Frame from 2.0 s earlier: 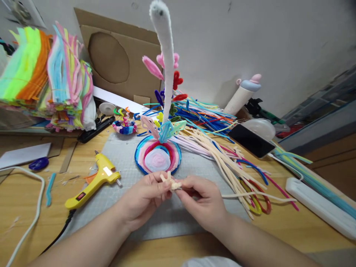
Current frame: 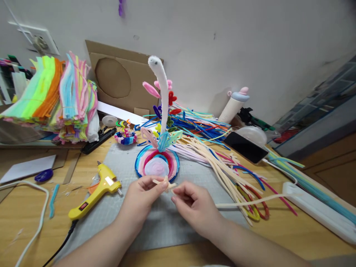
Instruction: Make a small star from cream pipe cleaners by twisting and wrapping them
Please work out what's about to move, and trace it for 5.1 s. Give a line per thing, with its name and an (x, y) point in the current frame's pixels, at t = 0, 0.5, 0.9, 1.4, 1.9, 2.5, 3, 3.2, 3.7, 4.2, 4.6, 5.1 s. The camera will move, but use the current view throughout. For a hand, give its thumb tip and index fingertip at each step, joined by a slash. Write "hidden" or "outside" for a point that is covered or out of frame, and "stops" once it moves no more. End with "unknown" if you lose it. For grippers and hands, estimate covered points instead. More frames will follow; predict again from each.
cream pipe cleaner star with long tail: (167, 185) (171, 202) (172, 190) (171, 192) (172, 194) (168, 188) (171, 203) (169, 195) (171, 187) (171, 189) (169, 189) (171, 193)
left hand: (169, 183)/(167, 184) (173, 197)/(171, 202) (172, 189)/(168, 190) (177, 196)/(175, 192) (174, 191)/(171, 197) (168, 183)/(165, 187) (172, 196)/(170, 200) (170, 187)/(170, 195) (173, 188)/(171, 190) (174, 189)/(168, 194) (174, 192)/(173, 189) (176, 192)/(171, 196)
right hand: (174, 197)/(173, 199) (178, 201)/(174, 201) (175, 193)/(178, 194) (172, 195)/(174, 196) (178, 193)/(178, 195) (174, 204)/(176, 207) (174, 196)/(175, 198) (174, 197)/(170, 200) (174, 187)/(175, 190) (173, 190)/(174, 196) (173, 189)/(171, 193) (181, 189)/(178, 193)

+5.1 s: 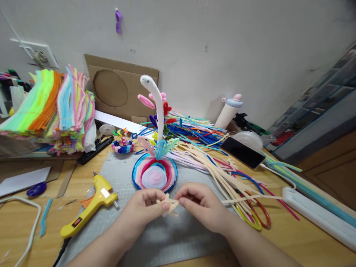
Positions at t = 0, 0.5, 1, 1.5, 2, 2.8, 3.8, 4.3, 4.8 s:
cream pipe cleaner star with long tail: (169, 205) (167, 197) (170, 210) (169, 198) (168, 201) (169, 201) (169, 215) (169, 200) (169, 201)
left hand: (173, 203)/(169, 208) (169, 198)/(169, 201) (171, 207)/(170, 210) (171, 198)/(169, 199) (171, 200)/(168, 205) (172, 203)/(168, 207) (171, 212)/(167, 212) (173, 200)/(166, 202) (173, 204)/(167, 205)
right hand: (179, 200)/(176, 204) (177, 206)/(173, 210) (176, 206)/(169, 211) (173, 202)/(171, 205) (170, 203)/(171, 207) (176, 199)/(175, 201) (175, 215)/(171, 224) (172, 202)/(170, 207) (170, 204)/(171, 204)

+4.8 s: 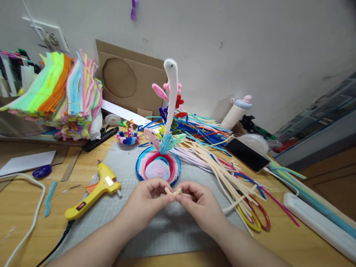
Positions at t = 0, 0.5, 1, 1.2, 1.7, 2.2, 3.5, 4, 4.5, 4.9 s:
cream pipe cleaner star with long tail: (173, 194) (173, 194) (172, 194) (171, 195) (167, 185) (173, 202) (173, 192) stops
left hand: (178, 197)/(172, 198) (178, 196)/(172, 199) (177, 200)/(176, 189) (177, 200)/(174, 196) (171, 187)/(168, 184) (178, 206)/(176, 202) (179, 194)/(174, 194) (176, 196)/(174, 198) (177, 193)/(173, 193) (175, 190)/(171, 190)
right hand: (175, 196)/(175, 197) (175, 196)/(176, 199) (178, 189)/(176, 194) (178, 189)/(178, 194) (179, 201)/(177, 206) (181, 198)/(176, 200) (176, 194)/(176, 196) (178, 194)/(179, 199) (183, 191)/(185, 196) (179, 192)/(181, 195)

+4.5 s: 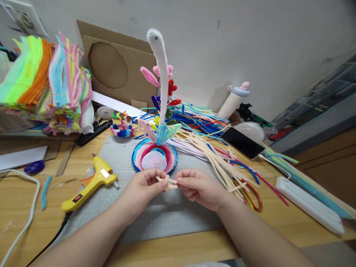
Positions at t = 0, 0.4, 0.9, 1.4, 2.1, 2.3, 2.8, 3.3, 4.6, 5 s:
cream pipe cleaner star with long tail: (168, 183) (167, 181) (166, 178) (166, 178) (164, 182) (164, 185) (166, 204) (167, 210) (168, 183) (168, 185)
left hand: (172, 182)/(168, 182) (170, 179)/(166, 180) (170, 177)/(165, 176) (172, 179)/(167, 178) (172, 183)/(167, 185) (173, 188)/(168, 188) (174, 212)/(170, 207) (172, 214)/(172, 210) (175, 190)/(166, 185) (175, 192)/(167, 186)
right hand: (178, 180)/(180, 184) (174, 181)/(176, 183) (172, 179)/(174, 183) (171, 180)/(172, 185) (174, 190)/(172, 194) (175, 193)/(171, 196) (175, 208)/(171, 212) (178, 211)/(171, 215) (173, 187)/(178, 189) (173, 189)/(178, 190)

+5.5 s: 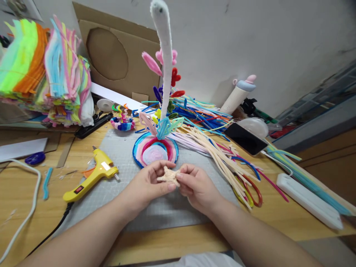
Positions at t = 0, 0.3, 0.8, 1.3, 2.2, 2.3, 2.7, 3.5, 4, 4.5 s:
cream pipe cleaner star with long tail: (170, 177) (172, 175) (169, 179) (168, 173) (170, 182) (169, 179) (170, 174) (167, 176) (166, 174) (167, 198)
left hand: (178, 183)/(175, 168) (168, 169)/(173, 168) (175, 182)/(173, 182) (170, 170)/(168, 170) (172, 178)/(171, 179) (171, 175)/(170, 176) (172, 177)/(165, 175) (169, 171)/(169, 172) (172, 174)/(168, 173) (172, 193)/(170, 193)
right hand: (177, 175)/(181, 178) (177, 172)/(183, 176) (174, 178)/(174, 183) (175, 179)/(176, 182) (178, 182)/(174, 182) (176, 181)/(174, 181) (175, 177)/(174, 176) (177, 175)/(174, 176) (176, 185)/(173, 188) (171, 197)/(176, 190)

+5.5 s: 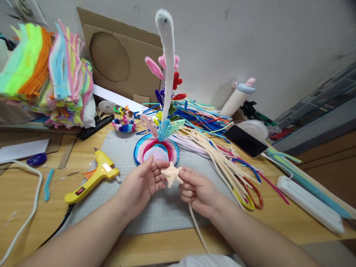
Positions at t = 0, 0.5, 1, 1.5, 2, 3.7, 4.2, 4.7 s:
cream pipe cleaner star with long tail: (172, 174) (171, 189) (170, 183) (168, 179) (168, 188) (187, 163) (195, 157) (182, 169)
left hand: (156, 158)/(169, 165) (172, 176)/(172, 181) (176, 185)/(170, 185) (171, 175)/(168, 176) (175, 189)/(170, 189) unknown
right hand: (180, 172)/(184, 177) (175, 184)/(177, 186) (176, 181)/(178, 184) (175, 182)/(179, 185) (177, 192)/(172, 193) (197, 162)/(200, 170) (206, 157)/(209, 166) (191, 168)/(189, 170)

